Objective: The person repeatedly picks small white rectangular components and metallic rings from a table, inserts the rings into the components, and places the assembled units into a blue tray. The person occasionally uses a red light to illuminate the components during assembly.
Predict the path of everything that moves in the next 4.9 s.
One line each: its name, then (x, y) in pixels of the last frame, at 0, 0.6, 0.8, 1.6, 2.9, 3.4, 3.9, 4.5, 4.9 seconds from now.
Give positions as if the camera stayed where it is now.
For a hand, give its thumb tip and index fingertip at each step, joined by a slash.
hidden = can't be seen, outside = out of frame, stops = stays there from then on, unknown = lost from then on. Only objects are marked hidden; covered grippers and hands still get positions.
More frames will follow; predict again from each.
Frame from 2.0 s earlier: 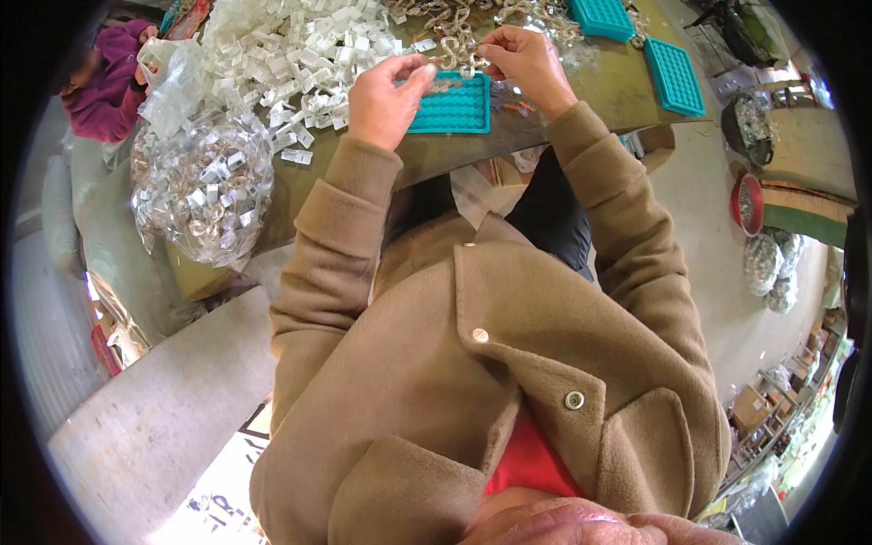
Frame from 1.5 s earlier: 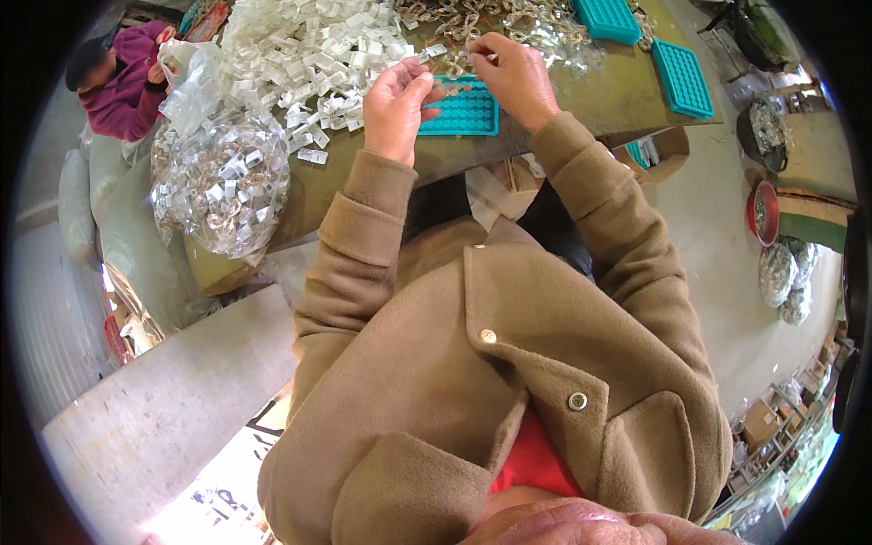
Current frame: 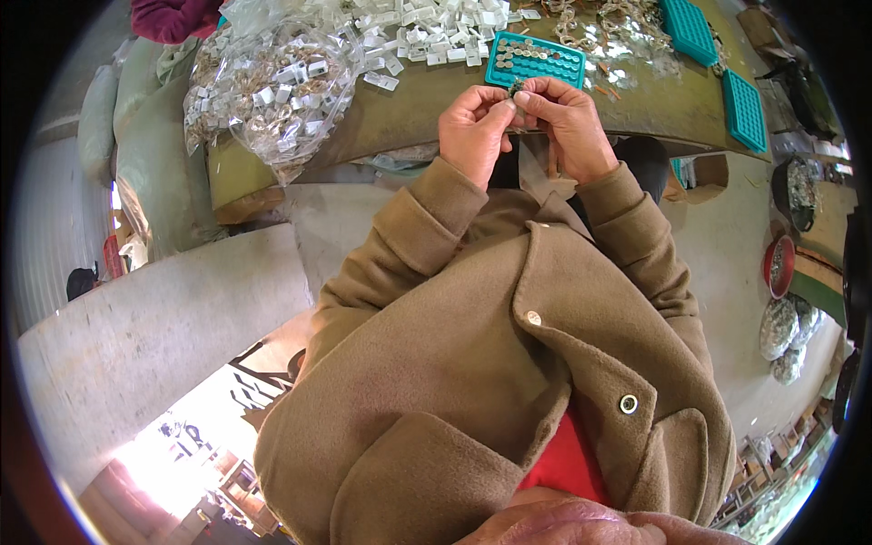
coiled wire light string with small circuit board: (516, 98) (511, 124) (508, 127) (496, 133) (486, 148) (512, 111) (516, 146) (515, 144) hidden
small white hinged plastic case: hidden hidden hidden (415, 63) (422, 80) (501, 94) (499, 84) (512, 85) (492, 91)
left hand: (512, 105)/(510, 103) (394, 96)/(390, 69) (408, 83)/(398, 58) (429, 57)/(420, 43) (423, 98)/(415, 83) (493, 111)/(497, 95) (492, 103)/(492, 79) (506, 104)/(506, 83) (485, 95)/(491, 92)
right hand: (521, 92)/(520, 97) (527, 94)/(531, 99) (523, 96)/(526, 100) (509, 106)/(513, 108) (492, 115)/(494, 115) (511, 102)/(512, 100) (518, 102)/(515, 106) (515, 104)/(513, 106) (514, 113)/(516, 104)

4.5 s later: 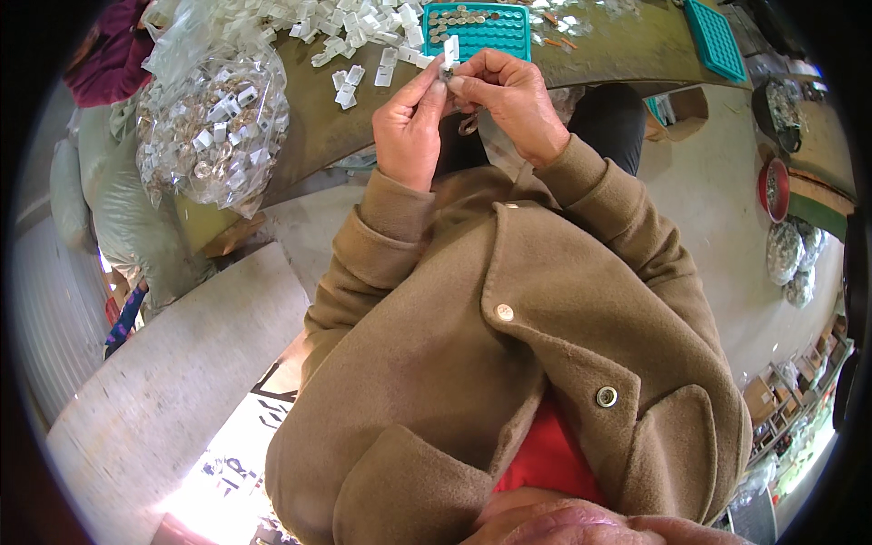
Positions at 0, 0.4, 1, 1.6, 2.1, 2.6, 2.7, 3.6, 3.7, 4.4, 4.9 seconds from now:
coiled wire light string with small circuit board: (467, 123) hidden hidden (493, 93) (491, 89) (487, 81) (490, 81) hidden hidden hidden hidden
small white hinged plastic case: (448, 60) (428, 72) (429, 71) (459, 72) (460, 57) (458, 43) (463, 43) (472, 47) (472, 46) (484, 40) (477, 49)
left hand: (446, 82)/(443, 59) (422, 78)/(430, 72) (412, 78)/(427, 68) (456, 88)/(464, 83) (453, 75)/(465, 70) (453, 59)/(463, 53) (459, 60)/(468, 53) (473, 57)/(484, 64) (471, 59)/(482, 65) (486, 54)/(492, 56) (482, 60)/(488, 62)
right hand: (456, 80)/(455, 82) (457, 90)/(458, 79) (464, 84)/(467, 74) (505, 11)/(504, 6) (497, 11)/(494, 3) (490, 28)/(492, 22) (486, 43)/(490, 35) (494, 18)/(495, 11) (494, 18)/(496, 11) (505, 50)/(497, 41) (494, 55)/(488, 46)

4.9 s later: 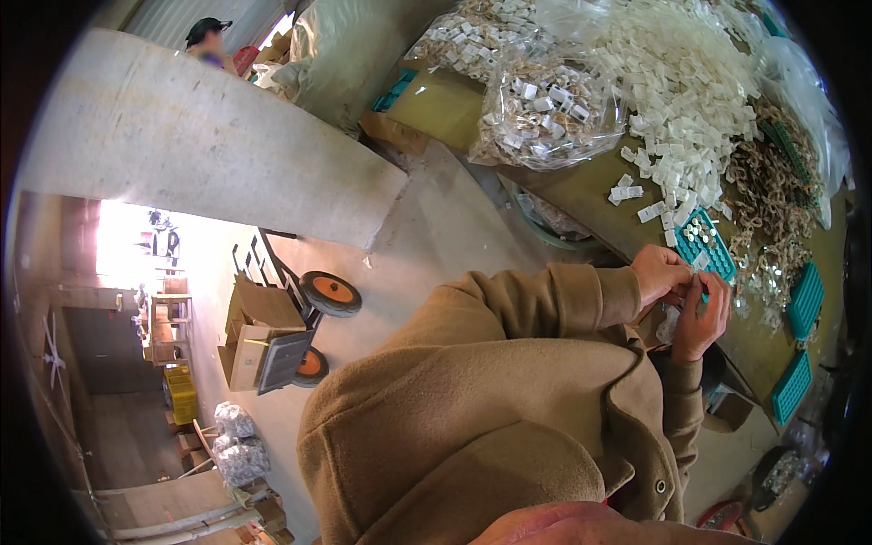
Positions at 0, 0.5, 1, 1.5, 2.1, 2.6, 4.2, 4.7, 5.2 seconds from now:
coiled wire light string with small circuit board: hidden hidden hidden hidden (673, 303) hidden (659, 325) (660, 324) (650, 321)
small white hinged plastic case: (698, 264) (701, 260) (707, 271) (705, 277) (689, 280) (674, 302) (689, 302) (689, 300) (682, 301)
left hand: (691, 271)/(691, 275) (689, 279)/(695, 268) (692, 280)/(699, 272) (692, 276)/(696, 286) (685, 267)/(684, 279) (672, 295)/(674, 302) (686, 292)/(689, 305) (689, 288)/(689, 303) (680, 289)/(679, 302)
right hand: (702, 279)/(706, 272) (701, 279)/(700, 271) (703, 279)/(708, 261) (708, 276)/(694, 266) (687, 292)/(693, 262) (668, 316)/(686, 295) (717, 316)/(717, 307) (697, 305)/(697, 298) (692, 309)/(691, 304)

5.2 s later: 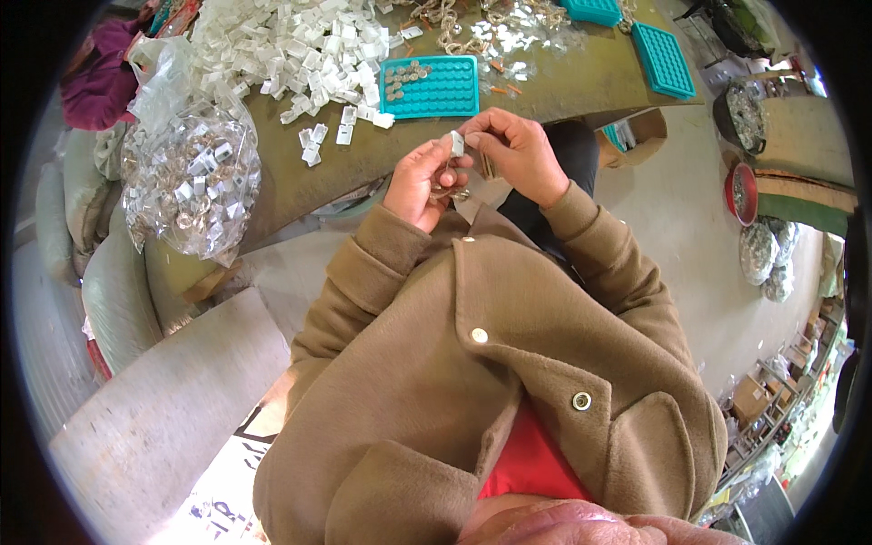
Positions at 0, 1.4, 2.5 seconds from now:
coiled wire light string with small circuit board: hidden (451, 91) (446, 156)
left hand: (441, 138)/(458, 146) (447, 102)/(440, 80) (432, 164)/(431, 162)
right hand: (472, 137)/(467, 134) (464, 89)/(466, 80) (454, 126)/(452, 126)

